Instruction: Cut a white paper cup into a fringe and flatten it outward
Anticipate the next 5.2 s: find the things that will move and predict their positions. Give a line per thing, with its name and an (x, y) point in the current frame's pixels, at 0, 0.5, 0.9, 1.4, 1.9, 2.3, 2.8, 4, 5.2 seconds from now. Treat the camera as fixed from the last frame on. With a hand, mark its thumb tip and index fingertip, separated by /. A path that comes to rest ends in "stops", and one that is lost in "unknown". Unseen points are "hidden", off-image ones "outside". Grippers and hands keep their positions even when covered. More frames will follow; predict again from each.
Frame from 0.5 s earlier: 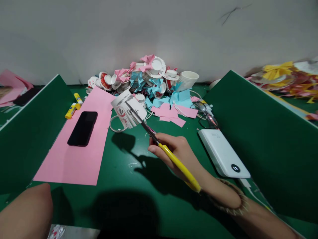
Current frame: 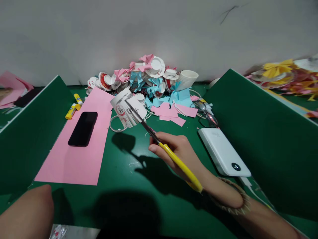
white printed paper cup with fringe: (128, 108) (129, 107) (135, 106) (132, 110) (132, 110) (132, 110) (121, 105) (127, 110) (129, 111)
right hand: (144, 146)/(155, 152) (146, 146)/(155, 152) (146, 147)/(154, 152) (145, 147)/(154, 154) (145, 145)/(156, 154) (144, 145)/(153, 150) (152, 155)/(144, 145) (154, 149)/(146, 144) (150, 146)/(148, 145)

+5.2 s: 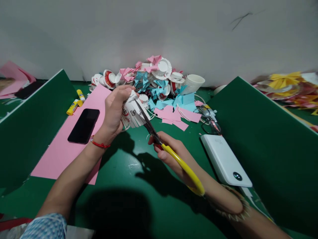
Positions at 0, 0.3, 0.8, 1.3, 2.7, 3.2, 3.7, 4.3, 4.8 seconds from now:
left hand: (131, 85)/(133, 90) (131, 83)/(132, 90) (131, 84)/(134, 91) (132, 86)/(134, 91) (126, 79)/(129, 85) (128, 80)/(131, 86) stops
right hand: (154, 149)/(150, 147) (152, 149)/(151, 147) (152, 149)/(153, 150) (148, 146)/(156, 153) (151, 166)/(147, 146) (155, 164)/(148, 148) (155, 164)/(148, 147) (157, 161)/(149, 148) (159, 161)/(149, 148)

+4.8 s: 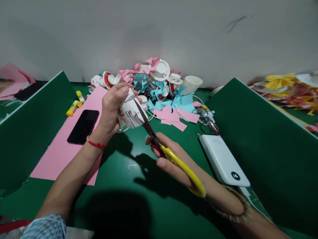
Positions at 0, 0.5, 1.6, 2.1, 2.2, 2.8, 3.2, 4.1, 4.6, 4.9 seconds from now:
white printed paper cup with fringe: (132, 111) (133, 112) (133, 112) (133, 114) (130, 116) (104, 119) (117, 120) (126, 125) stops
scissors with yellow and red handles: (162, 147) (161, 148) (163, 148) (159, 146) (156, 144) (126, 134) (140, 135) (147, 140) stops
white power bank: (224, 160) (224, 160) (224, 160) (224, 160) (224, 160) (224, 160) (224, 160) (222, 163) (231, 175) (240, 170)
left hand: (129, 82)/(130, 89) (131, 87)/(131, 90) (133, 88)/(132, 92) (132, 91)/(131, 95) (132, 98)/(130, 99) (95, 105)/(98, 107) (110, 107)/(111, 107) (121, 115)/(122, 115) stops
right hand: (157, 160)/(148, 149) (153, 154)/(149, 149) (148, 148)/(157, 156) (145, 147)/(153, 154) (146, 146)/(150, 153) (118, 143)/(123, 138) (134, 141)/(134, 138) (193, 132)/(194, 131) (198, 145)/(204, 151) (152, 141)/(151, 144)

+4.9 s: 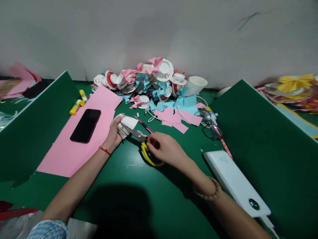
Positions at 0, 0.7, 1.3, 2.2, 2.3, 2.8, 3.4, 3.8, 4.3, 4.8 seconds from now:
white printed paper cup with fringe: (127, 125) (127, 125) (126, 112) (138, 106) (138, 104) (139, 104) (140, 103) (141, 103) (141, 103) (142, 106)
scissors with yellow and red handles: (145, 140) (146, 140) (148, 130) (169, 141) (170, 141) (170, 141) (171, 140) (171, 139) (170, 139) (171, 142)
left hand: (122, 115)/(124, 115) (122, 115)/(123, 116) (123, 96)/(122, 100) (137, 77)/(144, 77) (138, 76)/(145, 76) (135, 73)/(148, 77) (135, 79)/(145, 77) (137, 79)/(148, 78) (137, 83)/(142, 81) (143, 85)/(149, 83)
right hand: (151, 142)/(150, 146) (148, 150)/(147, 141) (142, 144)/(141, 131) (165, 147)/(157, 143) (168, 146)/(157, 143) (169, 148)/(158, 143) (170, 145)/(157, 141) (168, 146)/(158, 142) (166, 145)/(161, 143) (168, 147)/(157, 143)

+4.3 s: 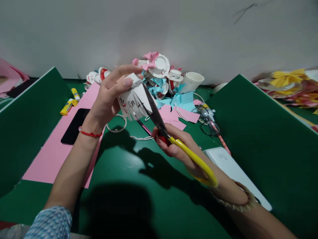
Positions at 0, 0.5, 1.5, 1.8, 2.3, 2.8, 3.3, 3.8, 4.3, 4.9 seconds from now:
white printed paper cup with fringe: (135, 99) (137, 102) (138, 104) (136, 110) (134, 115) stops
scissors with yellow and red handles: (170, 139) (171, 142) (170, 141) (163, 141) (161, 142) stops
left hand: (131, 75)/(136, 73) (137, 77)/(144, 76) (138, 77)/(141, 82) (136, 88)/(139, 90) (134, 96)/(133, 99) stops
right hand: (165, 146)/(159, 143) (168, 148)/(155, 143) (166, 146)/(156, 144) (156, 142)/(154, 146) (152, 143)/(152, 147) (152, 142)/(152, 147) (151, 144)/(153, 148) (151, 143)/(156, 150) (150, 142)/(159, 152) (149, 143)/(158, 151)

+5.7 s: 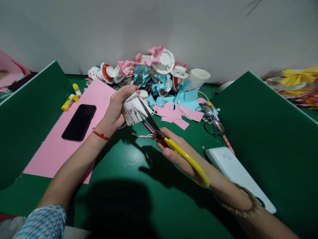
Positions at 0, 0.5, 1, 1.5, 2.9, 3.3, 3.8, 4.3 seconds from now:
right hand: (161, 149)/(152, 143) (161, 146)/(154, 142) (158, 143)/(156, 143) (158, 142)/(157, 144) (152, 141)/(161, 148) (154, 139)/(161, 149) (153, 139)/(167, 151) (155, 156)/(155, 144)

